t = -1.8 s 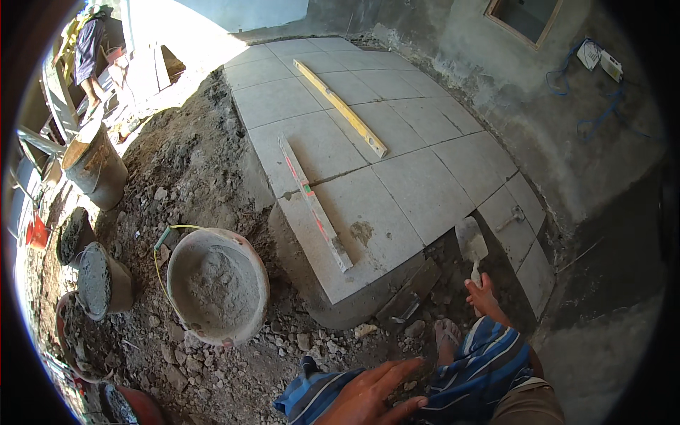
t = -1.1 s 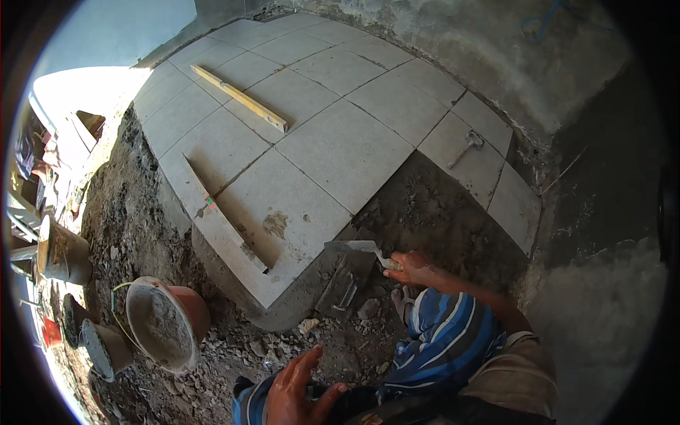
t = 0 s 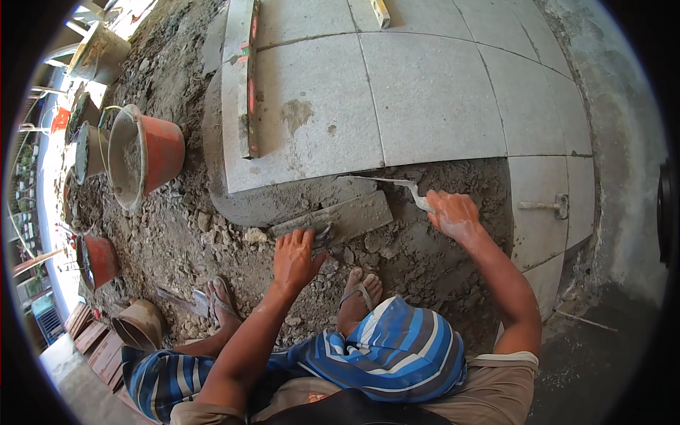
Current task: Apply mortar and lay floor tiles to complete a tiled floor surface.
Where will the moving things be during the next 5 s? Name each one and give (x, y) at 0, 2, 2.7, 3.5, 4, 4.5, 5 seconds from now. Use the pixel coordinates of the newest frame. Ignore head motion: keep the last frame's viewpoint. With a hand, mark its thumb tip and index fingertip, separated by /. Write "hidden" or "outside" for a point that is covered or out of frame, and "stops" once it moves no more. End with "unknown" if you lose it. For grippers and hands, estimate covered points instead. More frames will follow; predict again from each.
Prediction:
steel masonry trowel with wooden handle: (397, 183) (278, 195) (322, 213) (353, 237) (406, 265) (356, 246) (348, 262)
rectangular steel finishing float: (333, 222) (147, 308) (153, 282) (181, 238) (188, 226) (167, 232) (161, 232)
left hand: (322, 253)/(311, 235) (145, 339)/(134, 332) (137, 318)/(126, 311) (144, 264)/(136, 242) (155, 245)/(149, 226) (140, 257)/(132, 239) (144, 257)/(135, 240)
right hand: (432, 215)/(438, 204) (312, 215)/(312, 205) (360, 245)/(361, 228) (364, 275)/(378, 273) (412, 288)/(403, 302) (370, 262)/(375, 284) (357, 282)/(375, 300)

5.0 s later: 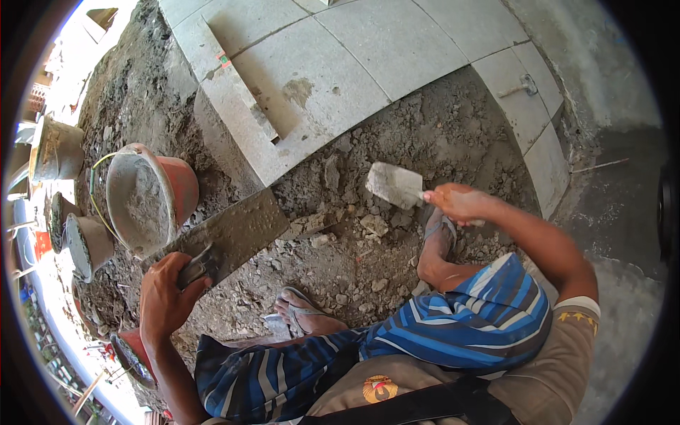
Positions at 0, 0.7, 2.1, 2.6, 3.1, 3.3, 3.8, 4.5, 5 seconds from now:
steel masonry trowel with wooden handle: (406, 189) (370, 203) (362, 226) (376, 208) (294, 197) (282, 209) (271, 214) (239, 253) (253, 244)
rectangular steel finishing float: (218, 241) (204, 222) (178, 264) (192, 261) (223, 303) (229, 304) (230, 302) (221, 300) (222, 294)
left hand: (205, 284)/(187, 269) (202, 260)/(184, 243) (202, 284)/(180, 274) (209, 284)/(189, 280) (218, 320)/(224, 326) (223, 318)/(230, 325) (226, 321)/(232, 327) (216, 315)/(221, 319) (220, 323)/(228, 330)
right hand: (424, 197)/(444, 211) (384, 206)/(404, 225) (371, 231)/(405, 240) (402, 230)/(400, 217) (295, 242)/(302, 229) (290, 255)/(294, 240) (287, 266)/(287, 251) (276, 268)/(275, 254) (284, 269)/(282, 256)

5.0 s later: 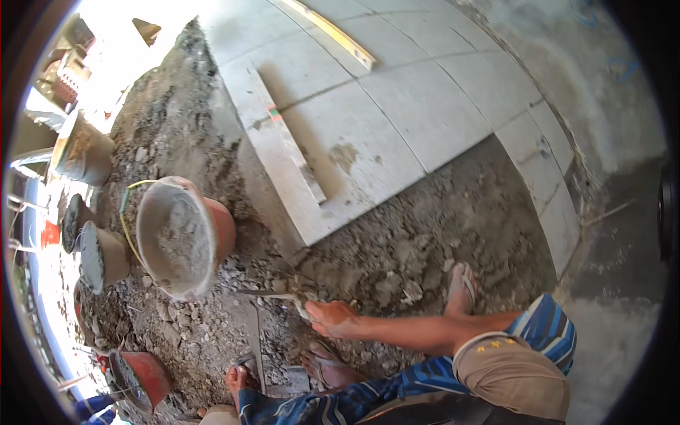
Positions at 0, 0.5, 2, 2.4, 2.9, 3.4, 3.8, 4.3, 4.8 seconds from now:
steel masonry trowel with wooden handle: (280, 296) (301, 275) (286, 296) (198, 243) (189, 231) (189, 231) (189, 231) hidden hidden
rectangular steel finishing float: (244, 340) (245, 345) (196, 348) (183, 316) (195, 321) stops
left hand: (239, 367)/(245, 374) (243, 370)/(249, 381) (206, 356)/(212, 360) (202, 321)/(187, 329) (176, 360)/(176, 357) (219, 335)/(222, 334) outside (501, 408)/outside (468, 256)/(465, 300)
right hand: (314, 324)/(313, 312) (314, 322)/(314, 308) (305, 333)/(304, 317) (247, 298)/(207, 279) (269, 305)/(259, 289) (396, 149)/(391, 118) (576, 276)/(558, 285) (621, 359)/(611, 369) (643, 281)/(631, 304)

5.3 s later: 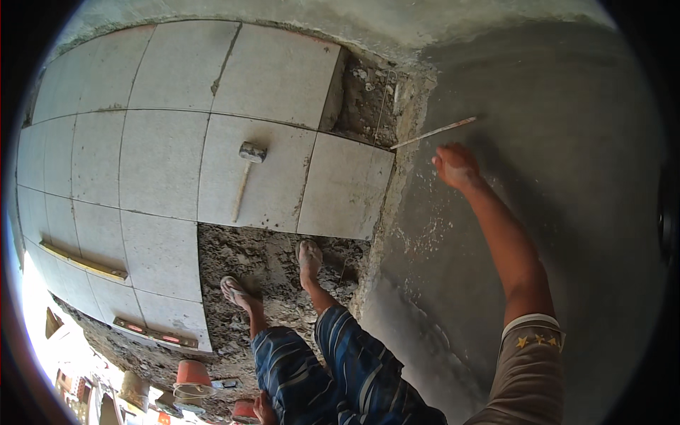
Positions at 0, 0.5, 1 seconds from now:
left hand: (262, 392)/(266, 391) (273, 396)/(278, 393) (308, 398)/(301, 392)
right hand: (436, 158)/(442, 157) (438, 134)/(448, 133) (440, 128)/(446, 127)

